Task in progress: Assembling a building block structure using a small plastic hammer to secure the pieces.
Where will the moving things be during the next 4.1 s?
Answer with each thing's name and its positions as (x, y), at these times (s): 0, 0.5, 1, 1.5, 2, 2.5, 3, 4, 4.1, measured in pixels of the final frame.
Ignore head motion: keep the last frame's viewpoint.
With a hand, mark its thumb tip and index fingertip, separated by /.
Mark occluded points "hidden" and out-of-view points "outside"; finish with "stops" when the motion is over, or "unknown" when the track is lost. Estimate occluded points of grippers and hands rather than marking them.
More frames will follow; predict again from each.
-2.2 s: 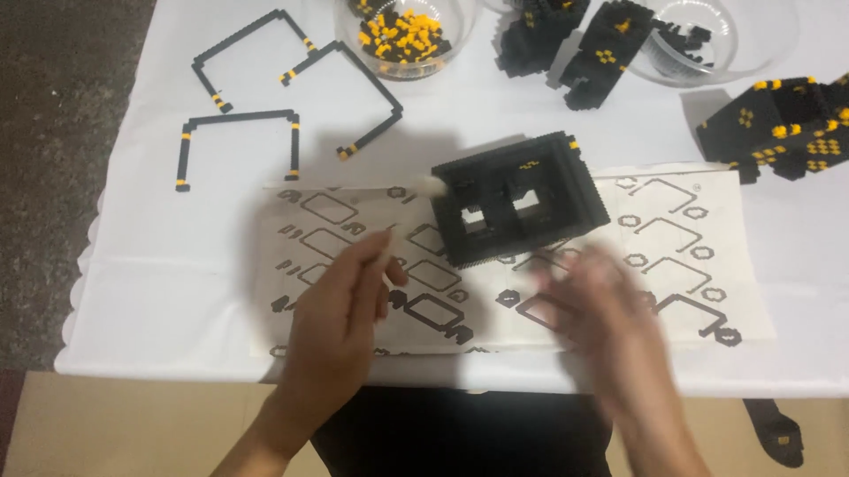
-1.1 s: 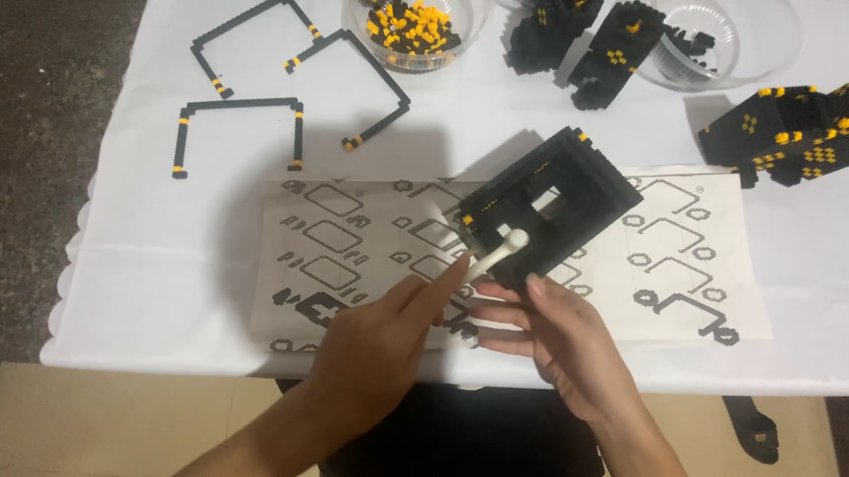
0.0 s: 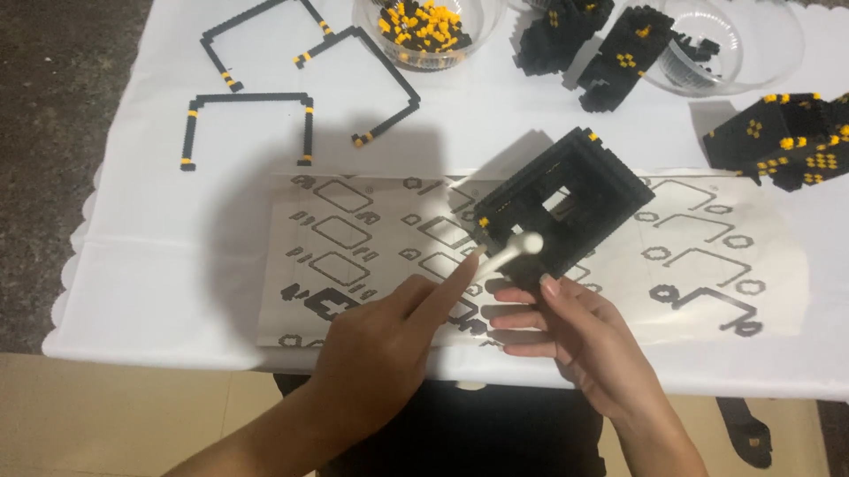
small white plastic hammer: (495, 264) (465, 223) (467, 255) (479, 264) (493, 281) (518, 286) (514, 282) (504, 262) (504, 264)
left hand: (410, 313)/(469, 261) (401, 275)/(434, 231) (405, 299)/(440, 257) (418, 303)/(458, 266) (438, 311)/(477, 278) (422, 318)/(500, 282) (430, 308)/(495, 278) (411, 299)/(479, 263) (416, 298)/(478, 265)
right hand: (543, 279)/(506, 295) (543, 280)/(513, 302) (547, 275)/(518, 303) (546, 277)/(524, 300) (546, 276)/(523, 266) (552, 276)/(518, 292) (554, 276)/(518, 289) (547, 273)/(531, 296) (548, 273)/(524, 292)

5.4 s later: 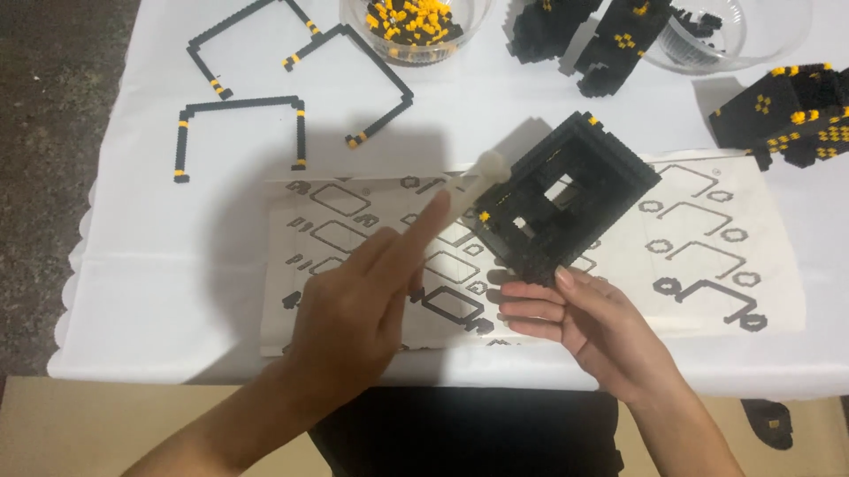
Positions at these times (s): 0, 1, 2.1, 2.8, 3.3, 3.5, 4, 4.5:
small white plastic hammer: (463, 199) (478, 230) (496, 254) (490, 247) (496, 237) (462, 202) (463, 222) (471, 220)
left hand: (398, 261)/(435, 206) (399, 286)/(455, 232) (410, 317)/(480, 249) (393, 318)/(473, 247) (400, 301)/(481, 238) (384, 289)/(443, 212) (377, 294)/(441, 225) (390, 285)/(451, 223)
right hand: (557, 271)/(551, 297) (555, 272)/(543, 294) (553, 271)/(545, 296) (553, 271)/(553, 295) (554, 269)/(554, 295) (554, 272)/(555, 298) (554, 271)/(542, 297) (557, 269)/(533, 295)

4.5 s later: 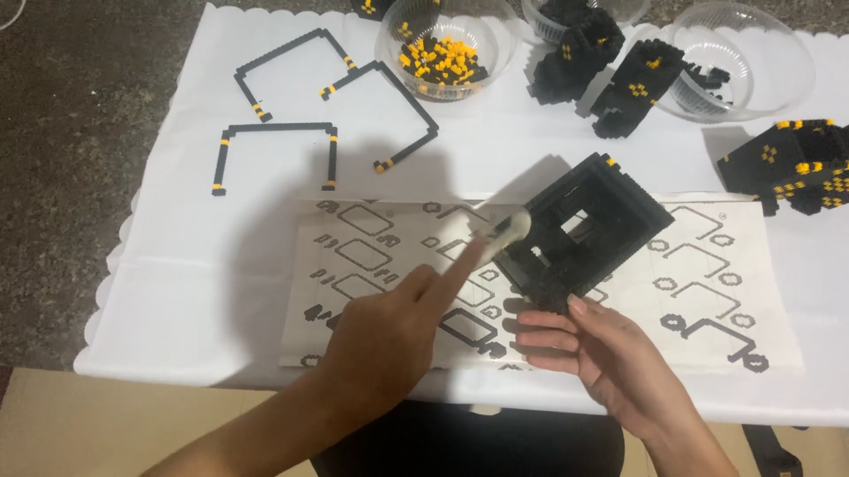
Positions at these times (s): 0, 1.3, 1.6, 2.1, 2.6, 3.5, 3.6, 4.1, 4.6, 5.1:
small white plastic hammer: (492, 246) (451, 182) (505, 186) (562, 272) (579, 276) (621, 295) (634, 291) (613, 280) (641, 300) (617, 260)
black box-shaped block structure with yellow flowers: (581, 231) (585, 231) (588, 232) (616, 247) (631, 245) (648, 241) (650, 239) (655, 240) (655, 237) (663, 245)
left hand: (411, 304)/(474, 248) (426, 218)/(445, 211) (511, 200)/(499, 219) (598, 336)/(576, 317) (547, 294)/(560, 278) (565, 308)/(605, 277) (584, 307)/(618, 281) (569, 299)/(598, 266) (578, 308)/(622, 281) (567, 286)/(601, 252)
right hand: (570, 298)/(546, 322) (569, 297)/(554, 326) (572, 298)/(541, 323) (692, 267)/(662, 263) (577, 371)/(544, 339) (630, 335)/(608, 313) (635, 333)/(615, 309) (629, 319)/(603, 292) (628, 324)/(609, 310) (644, 325)/(620, 310)

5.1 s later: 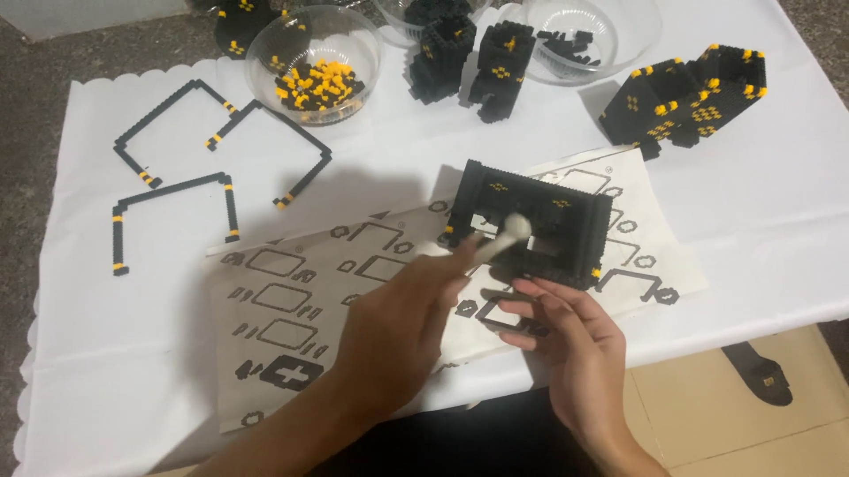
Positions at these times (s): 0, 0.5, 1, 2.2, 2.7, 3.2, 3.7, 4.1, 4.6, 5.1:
small white plastic hammer: (486, 252) (471, 252) (471, 267) (450, 265) (414, 232) (428, 254) (441, 251) (451, 180) (417, 187) (373, 208)
black box-shaped block structure with yellow flowers: (527, 225) (526, 223) (528, 225) (525, 224) (527, 224) (527, 228) (521, 226) (527, 242) (484, 224) (448, 240)
left hand: (448, 288)/(470, 248) (437, 286)/(454, 252) (441, 297)/(460, 257) (416, 296)/(433, 261) (385, 269)/(402, 237) (397, 283)/(414, 252) (406, 281)/(426, 245) (430, 197)/(446, 192) (406, 217)/(422, 195) (362, 243)/(377, 210)
right hand: (548, 298)/(527, 289) (539, 293)/(518, 283) (498, 287)/(477, 274) (479, 284)/(465, 269) (481, 281)/(464, 268) (487, 283)/(472, 273) (462, 285)/(448, 261) (532, 278)/(509, 309) (533, 230)/(503, 230) (499, 185)/(457, 224)

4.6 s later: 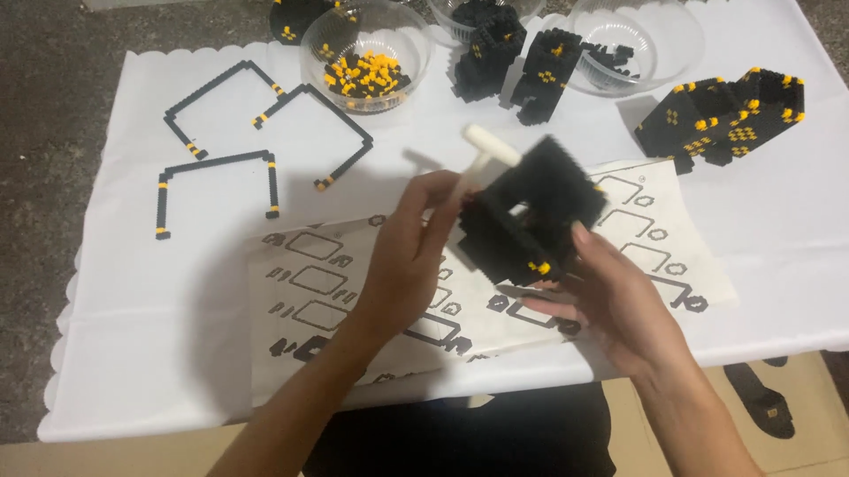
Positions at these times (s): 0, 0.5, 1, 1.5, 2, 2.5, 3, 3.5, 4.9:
small white plastic hammer: (468, 176) (429, 190) (472, 201) (465, 242) (427, 243) (423, 259) (434, 249) (479, 245) (508, 236)
black box-shaped block structure with yellow flowers: (533, 215) (498, 227) (499, 202) (492, 191) (490, 190) (491, 190) (493, 189) (497, 188) (512, 206)
left hand: (456, 202)/(470, 185) (417, 221)/(431, 193) (440, 231)/(454, 192) (431, 265)/(452, 224) (395, 266)/(414, 234) (388, 284)/(412, 247) (397, 276)/(418, 239) (428, 277)/(463, 235) (494, 271)/(516, 258)
right hand: (572, 229)/(538, 228) (542, 183)/(494, 219) (540, 175)/(509, 194) (529, 185)/(502, 194) (526, 189)/(521, 188) (530, 191)/(524, 193) (532, 189)/(530, 189) (536, 185)/(508, 206) (552, 189)/(526, 212)

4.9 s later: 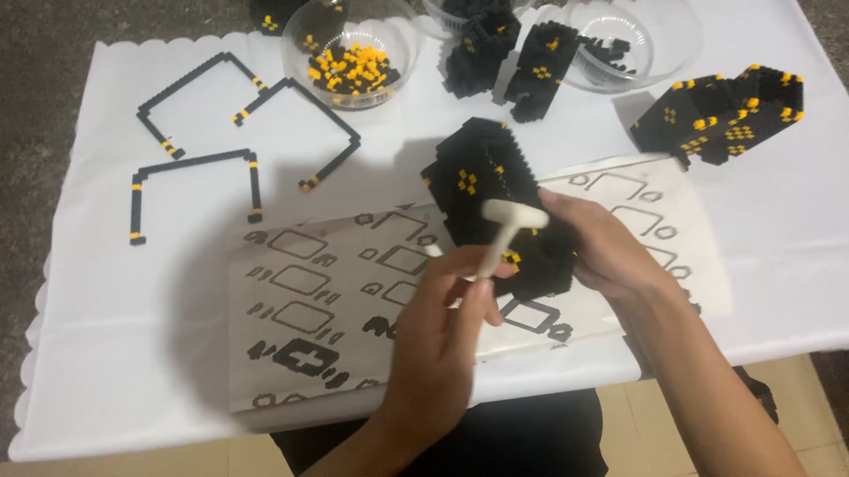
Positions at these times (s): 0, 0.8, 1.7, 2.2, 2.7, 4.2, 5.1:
small white plastic hammer: (495, 252) (341, 219) (133, 289) (162, 307) stops
black box-shaped block structure with yellow flowers: (501, 209) (513, 235) (488, 225) (484, 210) (474, 200) (443, 190) (454, 200)
left hand: (480, 286)/(504, 271) (343, 250)/(332, 227) (130, 305)/(113, 284) (447, 295)/(410, 152) (424, 260)/(413, 161) (372, 204)/(376, 153) (388, 205)/(389, 161)
right hand: (543, 193)/(517, 216) (545, 202)/(509, 215) (507, 150)/(480, 164) (541, 107)/(478, 147) (563, 100)/(482, 130) (487, 213)/(485, 154) (481, 240)/(512, 128)

